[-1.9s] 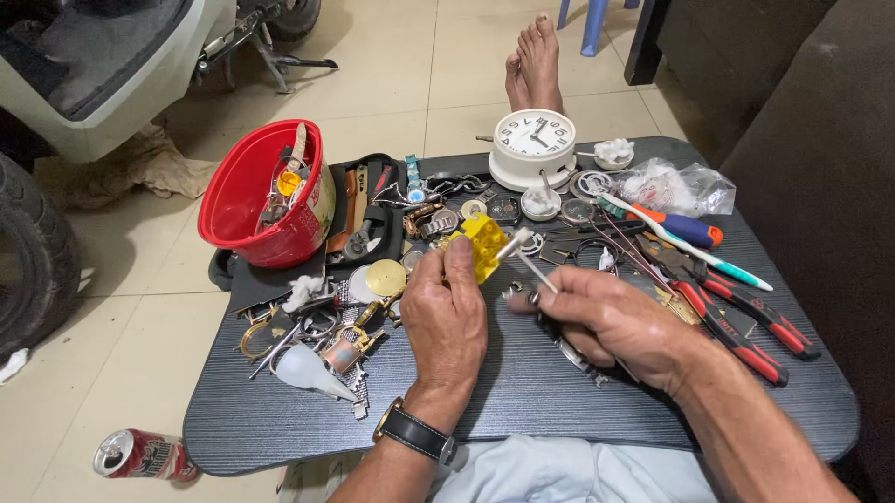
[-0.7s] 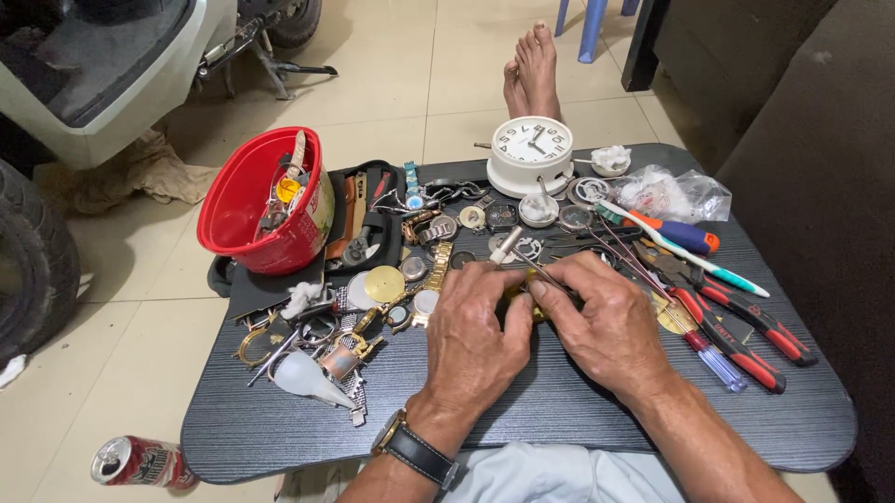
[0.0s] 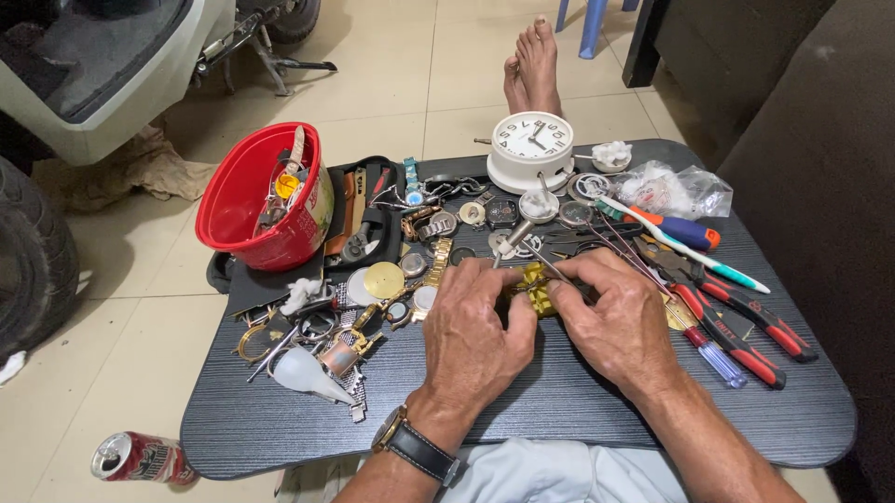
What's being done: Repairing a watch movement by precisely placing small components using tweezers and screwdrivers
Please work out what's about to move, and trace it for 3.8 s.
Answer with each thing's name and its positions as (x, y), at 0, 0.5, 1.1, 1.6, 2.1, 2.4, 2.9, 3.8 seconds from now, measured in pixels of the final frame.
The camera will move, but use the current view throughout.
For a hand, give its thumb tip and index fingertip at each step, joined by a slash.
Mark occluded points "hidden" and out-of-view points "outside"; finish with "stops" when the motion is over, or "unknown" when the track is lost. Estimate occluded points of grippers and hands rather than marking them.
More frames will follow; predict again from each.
small metal watchmaker's hammer: (547, 263) (550, 264) (554, 264) (553, 258) (554, 253) (557, 251) stops
thin metal pin punch: (496, 261) (495, 260) (494, 262) (473, 248) hidden hidden hidden hidden
left hand: (515, 296)/(521, 281) (508, 293)/(514, 287) (511, 296)/(514, 293) (485, 281)/(497, 248) (487, 264)/(493, 240) (498, 258)/(498, 247) (496, 260)/(491, 254) (500, 250)/(483, 245)
right hand: (552, 283)/(546, 272) (562, 282)/(553, 270) (573, 283)/(558, 272) (570, 281)/(559, 271) (564, 275)/(560, 269) (569, 273)/(565, 267) stops

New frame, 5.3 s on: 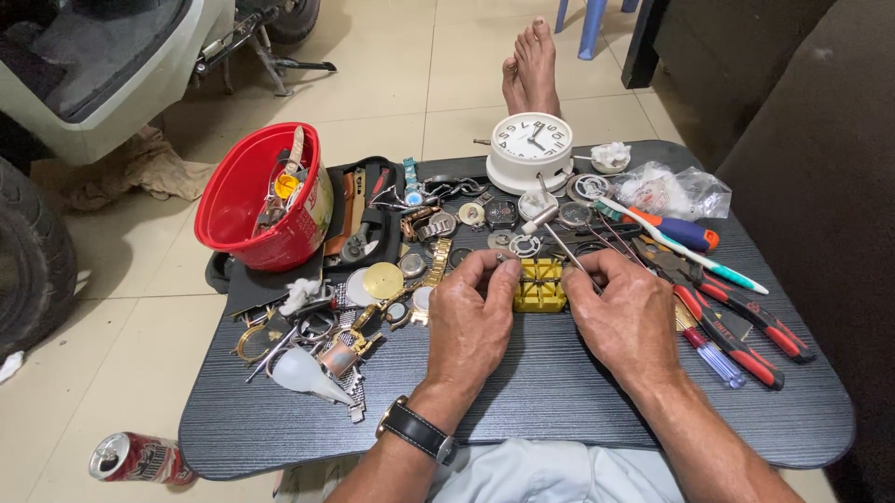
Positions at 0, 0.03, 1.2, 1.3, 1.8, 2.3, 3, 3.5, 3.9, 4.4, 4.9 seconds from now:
small metal watchmaker's hammer: (564, 247) (564, 248) (565, 249) (565, 250) (564, 249) (565, 249) (575, 242) (592, 261) (587, 270) (580, 270) (605, 252)
left hand: (510, 262)/(518, 262) (510, 262)/(518, 262) (512, 263)/(520, 261) (511, 262)/(519, 261) (510, 263)/(521, 259) (512, 258)/(522, 259) (532, 268)/(535, 270) (534, 274)/(531, 280) (535, 275)/(531, 283) (537, 276)/(535, 274) (535, 277)/(533, 275)
right hand: (571, 270)/(568, 269) (571, 270)/(568, 269) (572, 270)/(567, 266) (572, 270)/(567, 266) (571, 270)/(568, 268) (569, 270)/(568, 267) (590, 262)/(583, 267) (606, 286)/(602, 269) (606, 287)/(603, 273) (596, 289)/(594, 278) (616, 281)/(620, 266)

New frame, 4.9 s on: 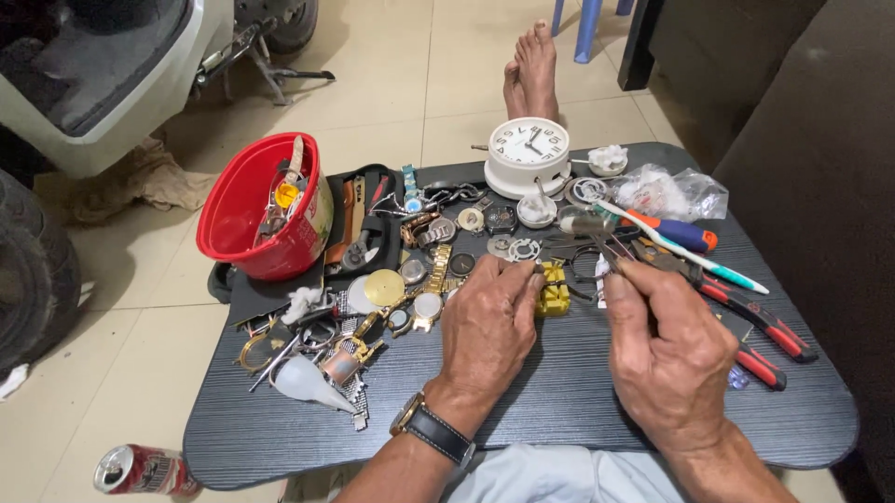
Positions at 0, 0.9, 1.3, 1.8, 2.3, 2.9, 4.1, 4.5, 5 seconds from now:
small metal watchmaker's hammer: (606, 254) (570, 277) (604, 257) (610, 253) (602, 252) (580, 280) (605, 249) (601, 250) (580, 258)
left hand: (535, 280)/(534, 278) (534, 279)/(537, 274) (536, 277)/(536, 276) (533, 279)/(534, 274) (537, 277)/(537, 274) (537, 279)/(538, 273) (535, 278)/(537, 276) (532, 275)/(530, 273) (522, 267)/(518, 285)
right hand: (617, 283)/(620, 268) (587, 299)/(585, 300) (616, 283)/(618, 275) (626, 280)/(628, 274) (613, 279)/(617, 274) (598, 294)/(593, 296) (613, 277)/(608, 276) (612, 276)/(605, 288) (590, 278)/(586, 290)

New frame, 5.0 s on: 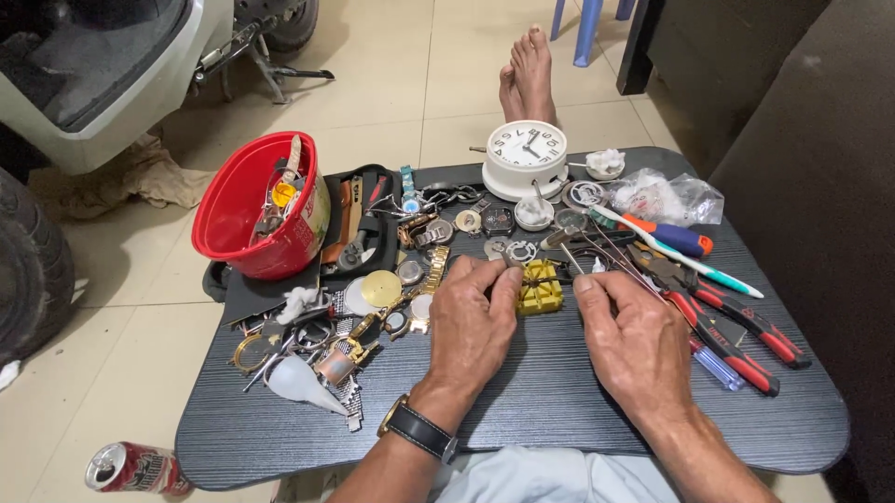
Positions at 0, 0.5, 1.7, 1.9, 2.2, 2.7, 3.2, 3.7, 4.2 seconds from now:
thin metal pin punch: hidden hidden hidden hidden hidden (524, 265) (495, 260) stops
left hand: (517, 272)/(513, 289) (526, 279)/(526, 282) (528, 279)/(528, 277) (525, 279)/(529, 278) (524, 280)/(525, 281) (531, 269)/(529, 253) (504, 260)/(515, 256) (501, 265)/(511, 268) (500, 262)/(510, 266)
right hand: (584, 282)/(580, 295) (586, 285)/(580, 288) (594, 290)/(583, 293) (599, 287)/(590, 289) (597, 275)/(586, 288) (575, 267)/(566, 266) stops

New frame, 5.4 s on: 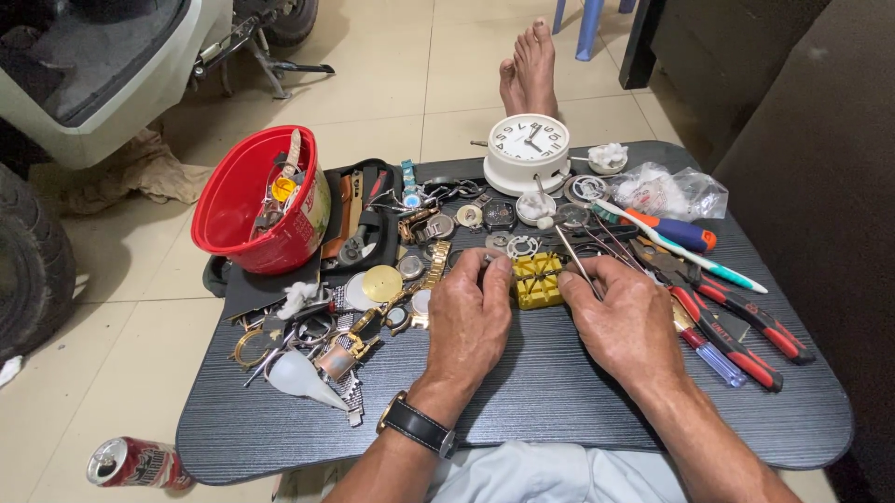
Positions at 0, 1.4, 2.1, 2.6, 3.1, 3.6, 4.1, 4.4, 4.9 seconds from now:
left hand: (497, 260)/(508, 262) (529, 270)/(517, 288) (533, 274)/(532, 279) (533, 271)/(529, 281) (534, 276)/(531, 285) (526, 271)/(526, 268) (523, 264)/(525, 268) (527, 260)/(531, 261) (490, 265)/(508, 247)
right hand: (562, 275)/(564, 264) (585, 277)/(579, 270) (584, 294)/(578, 289) (605, 289)/(602, 270) (600, 287)/(596, 273) (578, 265)/(581, 265) (573, 272)/(577, 274) stops

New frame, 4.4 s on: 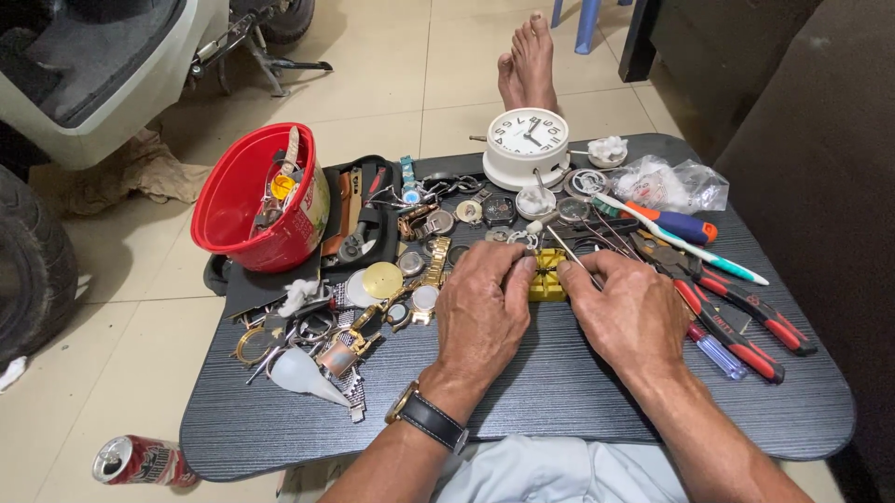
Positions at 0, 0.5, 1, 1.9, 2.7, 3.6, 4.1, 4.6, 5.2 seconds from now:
left hand: (526, 254)/(531, 254) (490, 259)/(508, 241) (511, 268)/(517, 266) (518, 270)/(518, 264) (508, 243)/(498, 224) (521, 251)/(501, 231) (515, 250)/(509, 253) (514, 243)/(513, 247) (509, 250)/(512, 245)

